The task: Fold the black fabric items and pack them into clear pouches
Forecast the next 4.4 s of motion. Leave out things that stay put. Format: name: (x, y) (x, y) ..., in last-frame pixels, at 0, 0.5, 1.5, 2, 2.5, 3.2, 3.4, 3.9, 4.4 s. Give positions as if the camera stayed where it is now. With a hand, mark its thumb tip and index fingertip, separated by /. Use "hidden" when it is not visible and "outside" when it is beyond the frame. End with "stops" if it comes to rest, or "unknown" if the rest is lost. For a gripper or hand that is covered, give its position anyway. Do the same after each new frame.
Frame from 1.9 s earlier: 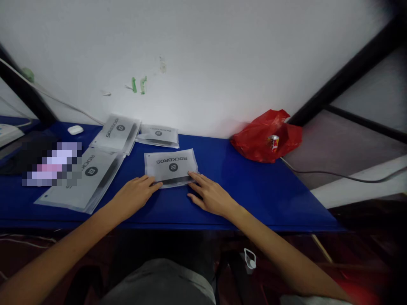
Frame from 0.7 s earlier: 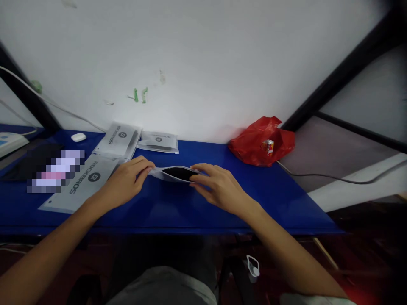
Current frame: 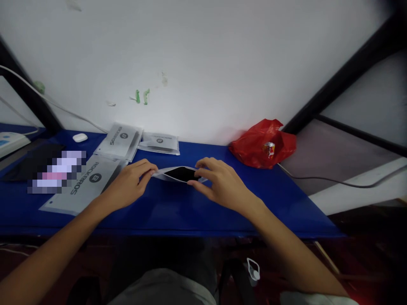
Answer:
left hand: (154, 170)/(159, 173) (156, 174)/(158, 171) (161, 180)/(167, 186) (157, 176)/(163, 182) (164, 179)/(167, 179) (164, 177)/(168, 181) (156, 173)/(162, 176) (143, 184)/(145, 170) (146, 190)/(145, 179)
right hand: (189, 182)/(191, 178) (179, 177)/(175, 179) (173, 184)/(168, 184) (179, 183)/(175, 184) (185, 181)/(182, 182) (185, 182)/(181, 182) (194, 179)/(191, 180) (203, 185)/(199, 175) (201, 185)/(199, 179)

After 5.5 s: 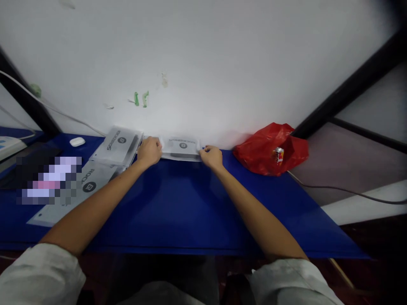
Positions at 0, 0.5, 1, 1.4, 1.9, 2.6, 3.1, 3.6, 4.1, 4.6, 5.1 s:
large frosted ROCKBROS pouch: (80, 191) (80, 191) (80, 191) (80, 191) (80, 191) (80, 191) (86, 195) (93, 193) (117, 208) (172, 190) (170, 187)
left hand: (159, 147)/(161, 150) (163, 145)/(163, 145) (175, 151)/(173, 142) (175, 152)/(168, 142) (169, 175)/(165, 162) (162, 189)/(161, 177) (112, 180)/(113, 170) (97, 183)/(91, 172) (123, 197)/(117, 183) (177, 190)/(183, 180) (182, 204)/(187, 199)
right hand: (202, 152)/(200, 155) (201, 153)/(200, 153) (184, 152)/(189, 144) (188, 153)/(193, 147) (185, 172)/(187, 160) (183, 186)/(182, 175) (183, 186)/(182, 175) (183, 186)/(182, 175) (185, 184)/(184, 172) (197, 177)/(193, 177) (194, 181)/(191, 186)

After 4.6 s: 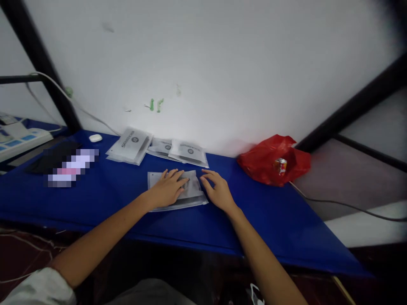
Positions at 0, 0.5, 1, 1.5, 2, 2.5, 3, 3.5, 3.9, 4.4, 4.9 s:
large frosted ROCKBROS pouch: (177, 189) (176, 186) (171, 174) (167, 174) (168, 173) (176, 172) (169, 185) (172, 192) (180, 199) (184, 202) (182, 205)
left hand: (182, 189)/(189, 180) (186, 201)/(191, 198) (173, 181)/(184, 181) (185, 187)/(191, 184) (190, 184)/(190, 186) (145, 174)/(148, 176) (174, 180)/(179, 172) (175, 176)/(168, 178) (177, 179)/(173, 174) (170, 174)/(168, 178) (158, 177)/(158, 180)
right hand: (202, 178)/(198, 178) (199, 181)/(195, 186) (200, 186)/(198, 182) (198, 186)/(193, 187) (199, 185)/(193, 187) (208, 178)/(203, 180) (202, 183)/(199, 180) (195, 191)/(191, 189) (189, 190)/(191, 183) (188, 191)/(187, 183) (189, 191)/(189, 186)

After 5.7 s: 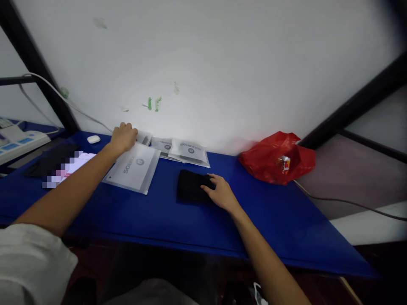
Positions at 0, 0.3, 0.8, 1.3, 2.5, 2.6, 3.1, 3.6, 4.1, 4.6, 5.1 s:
large frosted ROCKBROS pouch: (134, 167) (132, 171) (129, 172) (132, 175) stops
black fabric item: (195, 186) (194, 187) (195, 186) (194, 186) (194, 185) (194, 185) (184, 183) (194, 193) (170, 188) (182, 188) (185, 185)
left hand: (137, 137)/(137, 139) (161, 178)/(160, 174) (164, 180)/(167, 173) (172, 183)/(172, 173) (202, 199)/(206, 188) (205, 202)/(203, 192) (197, 194)/(193, 194) (199, 192)/(199, 194) (165, 194)/(159, 185) (144, 171)/(142, 165) (161, 181)/(165, 175)
right hand: (202, 186)/(203, 183) (202, 185)/(203, 182) (211, 179)/(209, 176) (215, 185)/(215, 175) (215, 185)/(215, 176) (215, 185)/(216, 176) (215, 186)/(216, 176) (220, 183)/(218, 179) (188, 207)/(186, 195) (221, 199)/(213, 194) (205, 188)/(204, 181)

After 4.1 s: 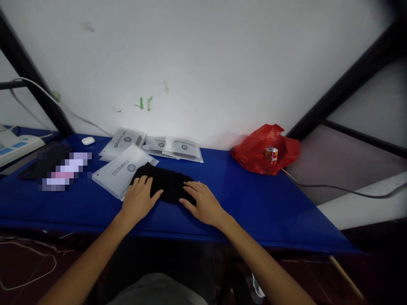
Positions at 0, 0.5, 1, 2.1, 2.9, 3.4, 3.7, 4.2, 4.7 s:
black fabric item: (165, 184) (177, 183) (180, 181) (176, 198) (178, 183) (181, 193) (182, 192) (181, 188) (181, 184)
left hand: (160, 188)/(154, 181) (138, 167)/(136, 162) (156, 177)/(160, 171) (157, 204)/(159, 197) (159, 179)/(156, 183) (165, 184)/(162, 170) (163, 178)/(159, 166) (162, 174)/(158, 163) (161, 204)/(160, 197)
right hand: (182, 199)/(180, 188) (213, 191)/(207, 186) (198, 181)/(198, 175) (188, 203)/(188, 190) (195, 181)/(194, 178) (207, 179)/(206, 171) (205, 181)/(207, 172) (204, 179)/(206, 171) (193, 214)/(197, 205)

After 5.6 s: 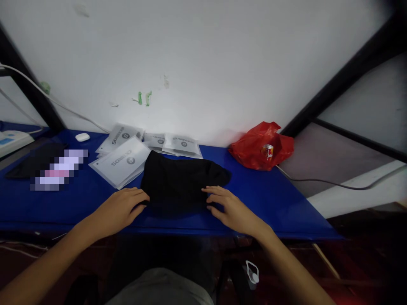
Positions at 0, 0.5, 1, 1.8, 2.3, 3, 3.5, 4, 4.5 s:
black fabric item: (180, 184) (177, 178) (178, 178) (176, 181) (175, 178) (184, 177) (184, 175) (181, 176) (182, 179)
left hand: (145, 203)/(150, 204) (150, 174)/(151, 171) (153, 183)/(156, 177) (145, 185)/(147, 186) (154, 172)/(156, 166) (157, 177)/(156, 168) (157, 177)/(155, 169) (157, 177)/(152, 171) (147, 180)/(146, 180)
right hand: (210, 207)/(205, 206) (202, 178)/(203, 179) (198, 187)/(197, 179) (208, 191)/(204, 192) (192, 173)/(189, 162) (213, 173)/(211, 171) (213, 163)/(212, 157) (205, 172)/(203, 163) (215, 171)/(212, 163)

